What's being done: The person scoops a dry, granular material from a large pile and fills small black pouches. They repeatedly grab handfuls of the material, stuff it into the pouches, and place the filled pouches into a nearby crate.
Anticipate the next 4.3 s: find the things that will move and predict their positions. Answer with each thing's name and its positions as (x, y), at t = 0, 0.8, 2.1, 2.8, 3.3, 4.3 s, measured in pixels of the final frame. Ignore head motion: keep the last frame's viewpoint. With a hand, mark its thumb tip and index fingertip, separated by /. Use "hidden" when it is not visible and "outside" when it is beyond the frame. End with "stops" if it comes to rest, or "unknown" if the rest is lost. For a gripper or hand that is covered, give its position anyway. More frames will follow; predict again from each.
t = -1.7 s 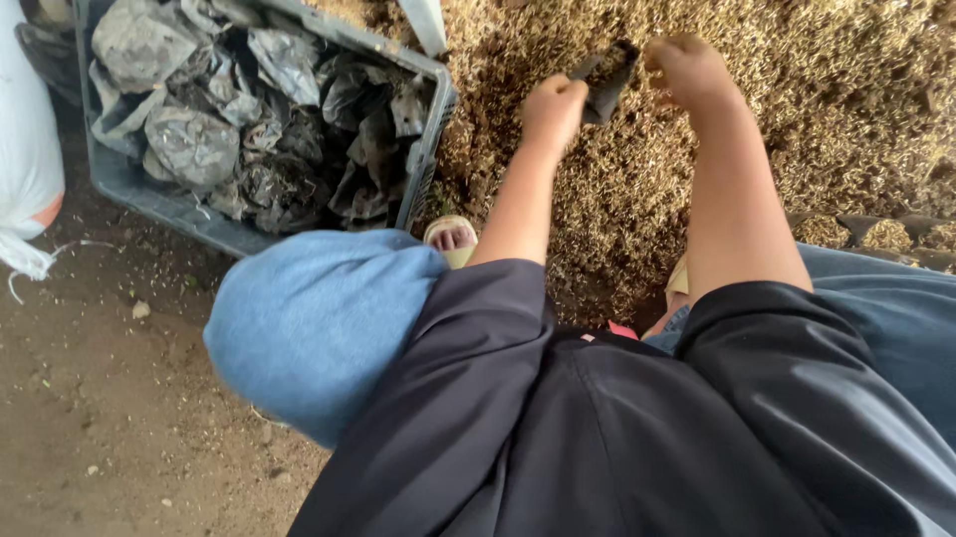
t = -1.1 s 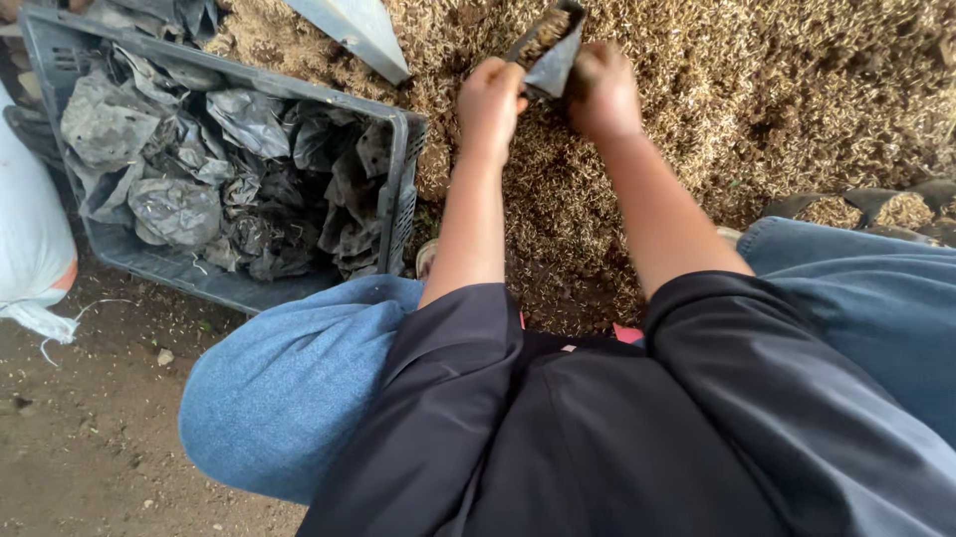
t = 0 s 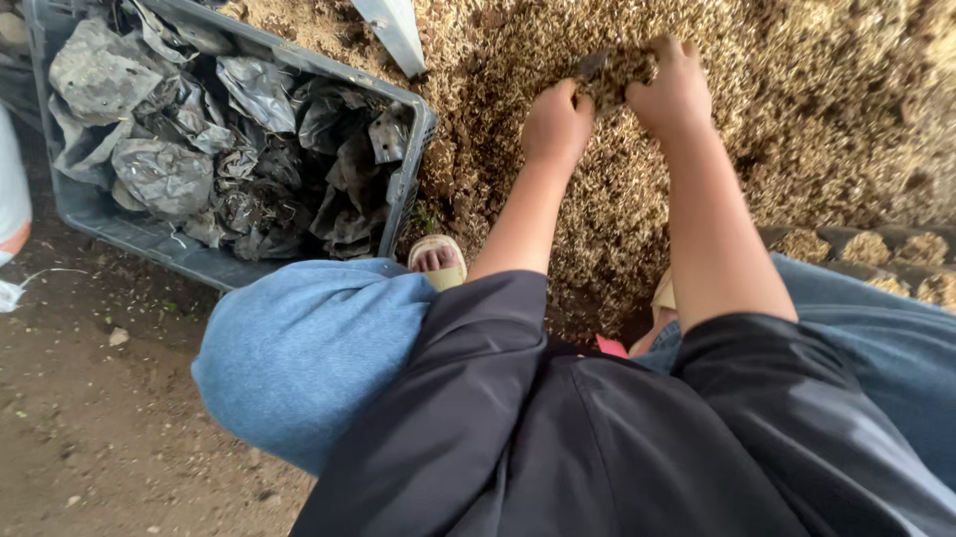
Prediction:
small black plastic pouch: (608, 79) (619, 102) (632, 73) (611, 87) (605, 91) (584, 83)
left hand: (586, 104)/(579, 108) (625, 127)/(619, 129) (612, 102)/(600, 107) (599, 107)/(593, 111) (587, 83)/(574, 75) (584, 96)/(574, 117)
right hand: (652, 88)/(658, 41) (634, 139)/(642, 129) (666, 76)/(657, 39) (598, 142)/(613, 105) (635, 65)/(610, 67) (616, 95)/(593, 86)

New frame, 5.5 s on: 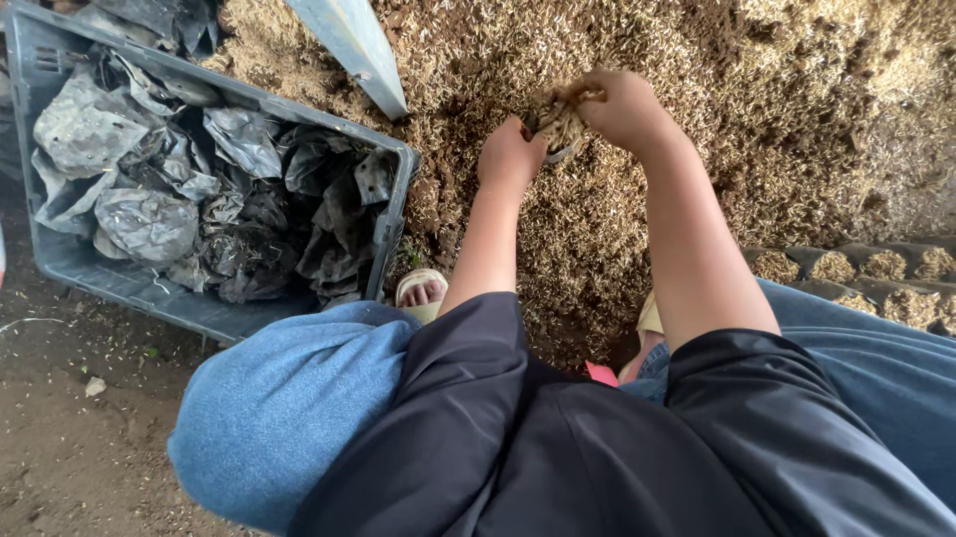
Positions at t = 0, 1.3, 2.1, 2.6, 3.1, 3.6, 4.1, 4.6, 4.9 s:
left hand: (540, 137)/(529, 145) (548, 137)/(535, 161) (543, 135)/(532, 157) (553, 149)/(538, 179) (540, 135)/(530, 154) (537, 129)/(526, 122) (546, 127)/(516, 139) (549, 128)/(525, 153) (551, 131)/(528, 155)
right hand: (587, 109)/(565, 101) (581, 118)/(580, 115) (602, 117)/(594, 91) (600, 129)/(597, 120) (597, 110)/(596, 89) (561, 136)/(589, 116) (566, 132)/(594, 124) (590, 131)/(601, 114) (605, 163)/(599, 141)

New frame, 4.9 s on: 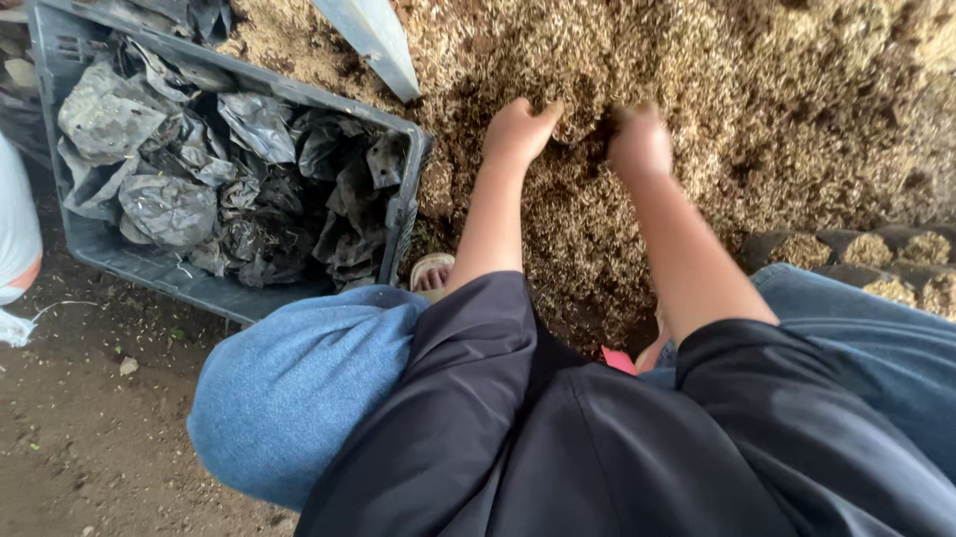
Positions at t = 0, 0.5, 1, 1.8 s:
left hand: (563, 107)/(540, 133) (551, 113)/(540, 129) (562, 111)/(539, 137) (550, 126)/(546, 135)
right hand: (620, 139)/(615, 118) (598, 98)/(566, 84) (615, 168)/(614, 133) (583, 106)/(571, 98)

